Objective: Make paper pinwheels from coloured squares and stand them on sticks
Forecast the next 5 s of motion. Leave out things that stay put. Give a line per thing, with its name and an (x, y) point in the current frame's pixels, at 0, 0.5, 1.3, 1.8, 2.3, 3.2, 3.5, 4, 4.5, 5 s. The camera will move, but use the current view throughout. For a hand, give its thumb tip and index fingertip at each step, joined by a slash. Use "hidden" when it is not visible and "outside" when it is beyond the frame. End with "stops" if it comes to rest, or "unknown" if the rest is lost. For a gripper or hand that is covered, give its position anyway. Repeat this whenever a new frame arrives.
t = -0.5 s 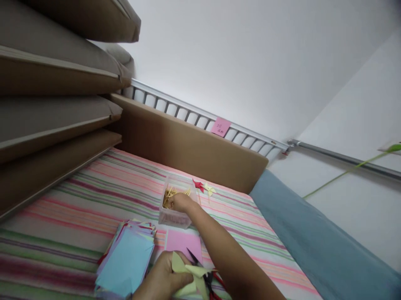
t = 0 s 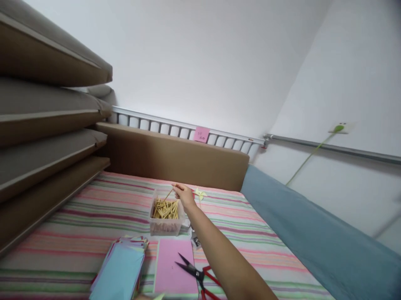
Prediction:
wooden stick: (169, 193) (225, 294) outside outside outside outside outside outside outside hidden
right hand: (173, 187)/(170, 186) (218, 280)/(203, 268) unknown

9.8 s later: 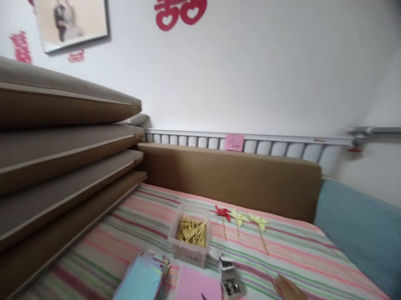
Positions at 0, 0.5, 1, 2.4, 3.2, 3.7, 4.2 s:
light blue paper square: (142, 281) (142, 281) (142, 281) (145, 280) (135, 269) outside outside

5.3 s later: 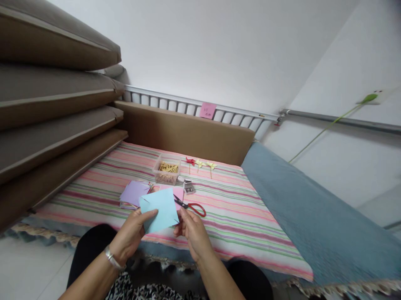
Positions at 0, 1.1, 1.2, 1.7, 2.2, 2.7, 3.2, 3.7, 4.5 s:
light blue paper square: (159, 210) (169, 226) (177, 214) (166, 222) (167, 217) (166, 220) (164, 222) (169, 230) (171, 227)
left hand: (159, 210)/(163, 207) (168, 227)/(168, 214) (162, 219)/(158, 204) (160, 214)/(165, 211) (159, 214)/(162, 211) (163, 215)/(164, 217) (167, 225)/(163, 216) (168, 231)/(166, 219) (170, 225)/(172, 226)
right hand: (181, 207)/(175, 215) (176, 215)/(175, 217) (185, 209)/(182, 210) (171, 243)/(163, 240) (170, 230)/(166, 231) (170, 223)/(170, 226) (170, 224)/(168, 227) (170, 231)/(171, 214) (172, 225)/(175, 212)

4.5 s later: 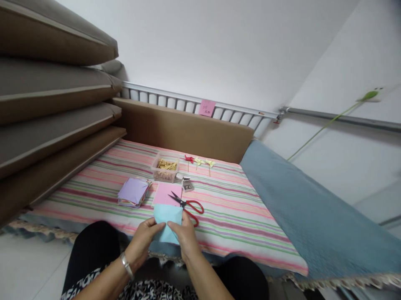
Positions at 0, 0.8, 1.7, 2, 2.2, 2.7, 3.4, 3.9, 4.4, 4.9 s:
light blue paper square: (167, 223) (158, 217) (164, 220) (164, 221) (165, 221) (172, 235) (173, 223) (167, 220) (163, 218) (166, 223)
left hand: (167, 222)/(169, 222) (159, 215)/(159, 217) (165, 221)/(164, 224) (166, 223)/(167, 225) (167, 226)/(168, 227) (167, 237)/(167, 238) (172, 225)/(174, 224) (168, 219)/(168, 219) (163, 214)/(160, 216) (166, 219)/(165, 219)
right hand: (168, 221)/(172, 209) (176, 233)/(170, 219) (171, 229)/(167, 230) (171, 227)/(169, 228) (172, 227)/(169, 228) (172, 235)/(171, 208) (175, 221)/(177, 205) (173, 217)/(176, 205) (180, 234)/(169, 228) (174, 233)/(170, 232)

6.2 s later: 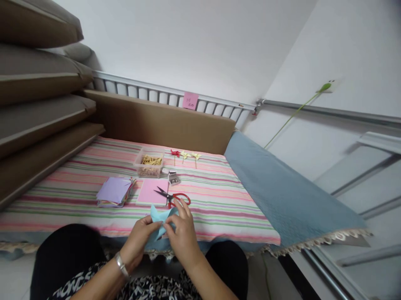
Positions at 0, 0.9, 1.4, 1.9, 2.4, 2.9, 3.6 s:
light blue paper square: (163, 221) (135, 215) (126, 213) (138, 207) (151, 207) (153, 210) (148, 212)
left hand: (165, 222)/(166, 222) (138, 217)/(140, 216) (127, 214)/(128, 214) (127, 199)/(130, 196) (152, 201)/(156, 201) (155, 204)/(158, 202) (150, 206)/(154, 203)
right hand: (169, 224)/(165, 226) (143, 219)/(141, 218) (131, 212)/(125, 204) (141, 204)/(138, 195) (153, 203)/(155, 193) (155, 203)/(157, 191) (150, 205)/(152, 193)

